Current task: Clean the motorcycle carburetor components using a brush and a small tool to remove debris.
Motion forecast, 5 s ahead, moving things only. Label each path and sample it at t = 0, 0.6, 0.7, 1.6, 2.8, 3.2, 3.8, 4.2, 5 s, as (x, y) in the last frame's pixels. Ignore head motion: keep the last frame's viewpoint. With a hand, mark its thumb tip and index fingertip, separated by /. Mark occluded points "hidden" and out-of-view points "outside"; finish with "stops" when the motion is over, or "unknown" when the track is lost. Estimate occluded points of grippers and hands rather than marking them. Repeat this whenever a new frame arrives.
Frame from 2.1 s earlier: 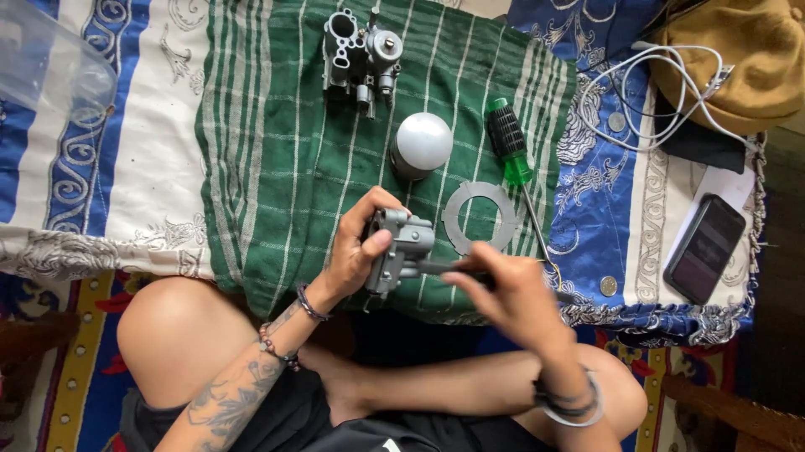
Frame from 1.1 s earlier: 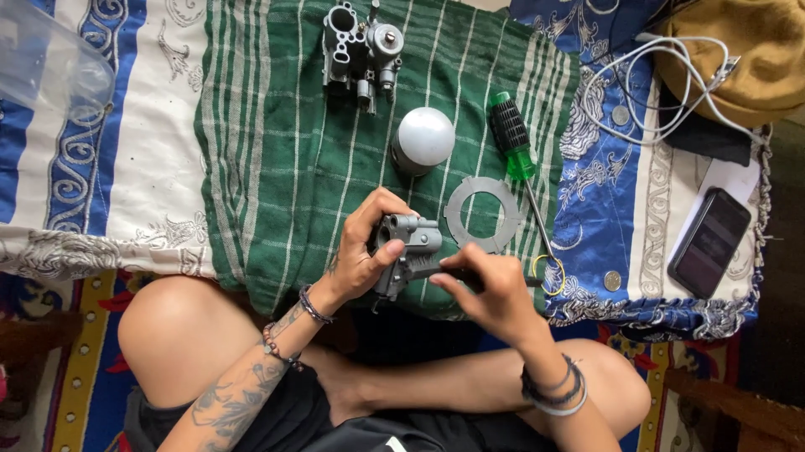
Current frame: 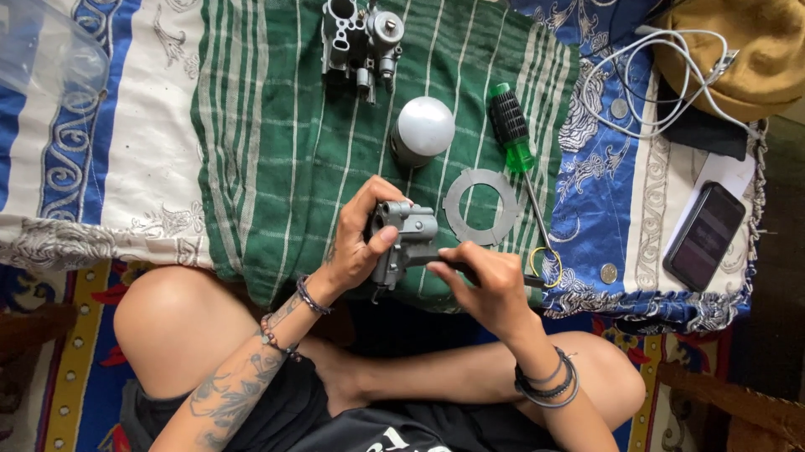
black cleaning brush: (474, 267) (496, 250) (485, 245) (478, 268) (497, 250) (490, 260) (492, 257) (504, 246) (500, 248)
right hand: (435, 263)/(442, 260) (454, 255)/(457, 246) (436, 257)/(442, 245) (421, 287)/(430, 276) (448, 261)/(456, 251) (437, 266)/(444, 258) (441, 264)/(449, 257) (452, 249)/(460, 241) (447, 251)/(455, 246)

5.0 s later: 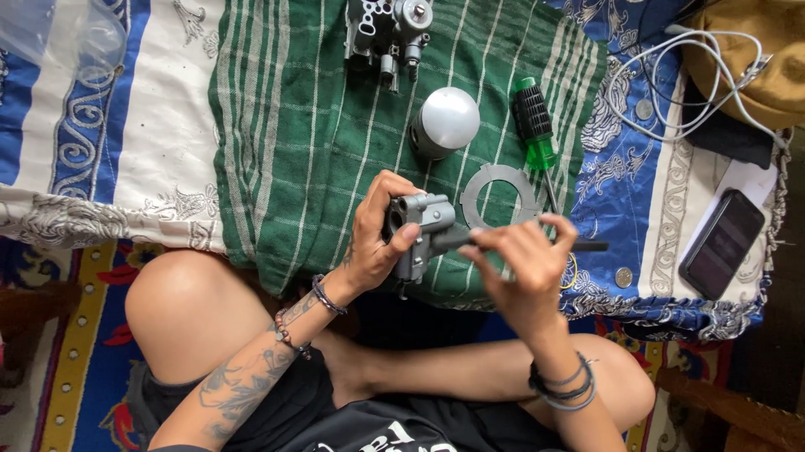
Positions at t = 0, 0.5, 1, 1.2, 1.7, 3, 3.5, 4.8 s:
black cleaning brush: (518, 242) (499, 247) (466, 282) (464, 296) (480, 280) (493, 273) (520, 242) (501, 244)
right hand: (464, 243)/(472, 238) (468, 235)/(479, 234) (440, 267)/(448, 270) (436, 288)/(445, 288) (447, 282)/(459, 278) (451, 270)/(458, 267) (472, 252)/(478, 242) (424, 279)/(456, 254)

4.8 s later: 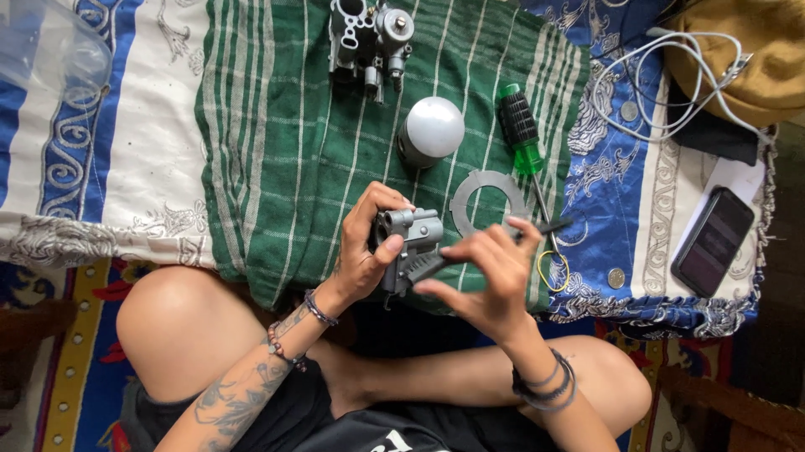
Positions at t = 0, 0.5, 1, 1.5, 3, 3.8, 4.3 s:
gray metal carburetor body: (406, 247) (404, 244) (399, 241) (405, 249) (424, 239) (400, 246) (402, 243)
black cleaning brush: (488, 247) (511, 230) (502, 243) (478, 254) (487, 267) (492, 257) (492, 259)
left hand: (397, 238)/(405, 211) (393, 236)/(398, 209) (384, 232)/(392, 209) (396, 241)/(400, 214) (416, 242)/(413, 210) (395, 240)/(398, 210) (398, 239)/(401, 210)
right hand: (413, 284)/(444, 258) (442, 252)/(471, 232) (434, 264)/(464, 246) (418, 276)/(442, 259) (436, 269)/(453, 260) (439, 261)/(460, 256) (436, 264)/(458, 255)

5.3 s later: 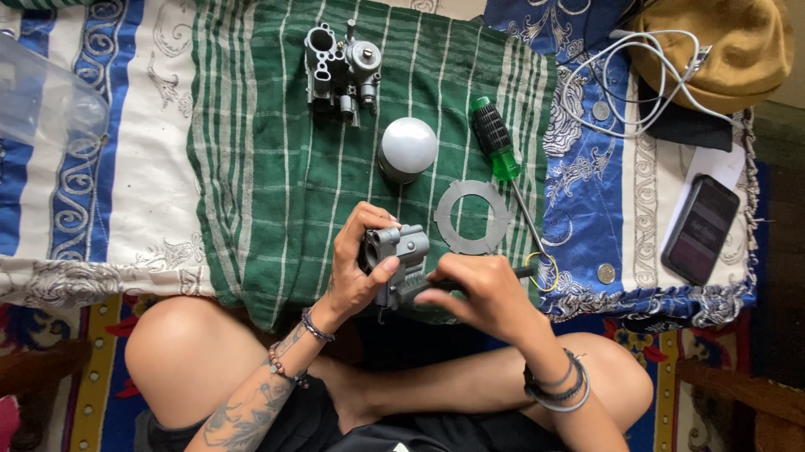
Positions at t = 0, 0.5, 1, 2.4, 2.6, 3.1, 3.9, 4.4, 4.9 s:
gray metal carburetor body: (395, 261) (387, 258) (395, 260) (414, 297) (393, 290) (403, 280) (394, 246) (399, 248) (402, 256)
black cleaning brush: (465, 279) (528, 226) (487, 223) (548, 218) (526, 224) (459, 287) (479, 270) (459, 350) (494, 343)
left hand: (396, 259)/(392, 229) (396, 263)/(387, 224) (408, 271)/(394, 232) (427, 302)/(418, 284) (383, 264)/(396, 253) (379, 226)/(425, 218) (399, 253)/(387, 201) (412, 263)/(395, 207) (414, 275)/(396, 215)
right hand: (418, 293)/(435, 282) (486, 229)/(494, 219) (430, 243)/(457, 223) (476, 238)/(506, 228) (483, 241)/(489, 226) (400, 320)/(413, 239) (478, 281)/(462, 251) (450, 327)/(450, 321) (491, 315)/(480, 309)

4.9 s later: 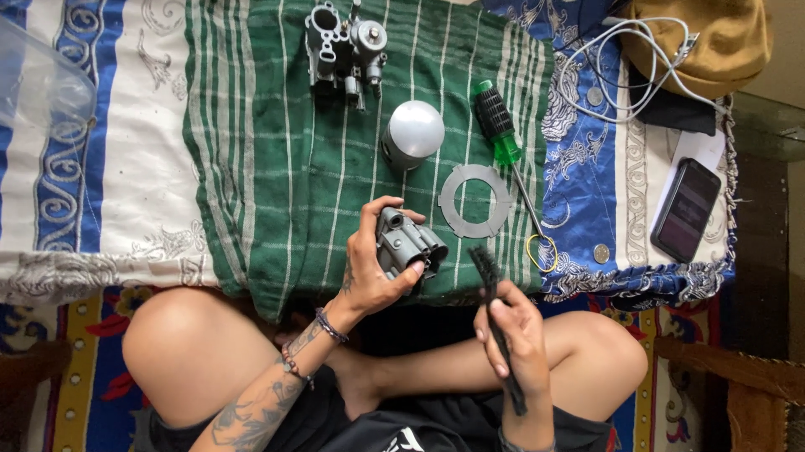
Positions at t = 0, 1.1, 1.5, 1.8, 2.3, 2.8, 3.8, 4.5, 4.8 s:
black cleaning brush: (499, 329) (465, 307) (469, 305) (468, 307) (461, 299) (484, 322) (505, 285) (504, 233) (503, 247)
left hand: (422, 265)/(400, 205) (428, 259)/(402, 203) (430, 265)/(405, 206) (429, 266)/(405, 206) (427, 262)/(401, 206) (426, 262)/(399, 205) (372, 243)/(383, 179) (403, 244)/(392, 200) (402, 242)/(393, 200)
right hand: (495, 302)/(484, 296) (448, 297)/(450, 289) (457, 308)/(454, 295) (456, 308)/(455, 299) (445, 293)/(446, 287) (470, 326)/(470, 319) (494, 286)/(493, 282) (446, 255)/(481, 236) (437, 287)/(477, 260)

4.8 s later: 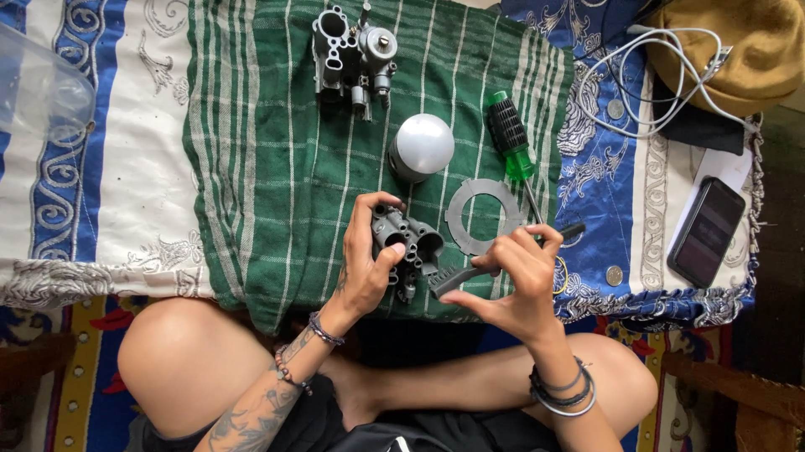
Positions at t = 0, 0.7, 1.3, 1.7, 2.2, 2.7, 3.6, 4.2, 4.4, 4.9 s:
black cleaning brush: (506, 259) (505, 268) (517, 259) (500, 261) (534, 248) (503, 260) (473, 303) (472, 301) (485, 299) (486, 297)
right hand: (435, 296)/(478, 271) (428, 297)/(468, 276) (433, 289)/(476, 272) (429, 296)/(465, 273) (477, 261)/(498, 249) (449, 270)/(466, 264) (436, 295)/(461, 305) (440, 300)/(469, 305) (463, 298)/(475, 301) (448, 304)/(461, 298)

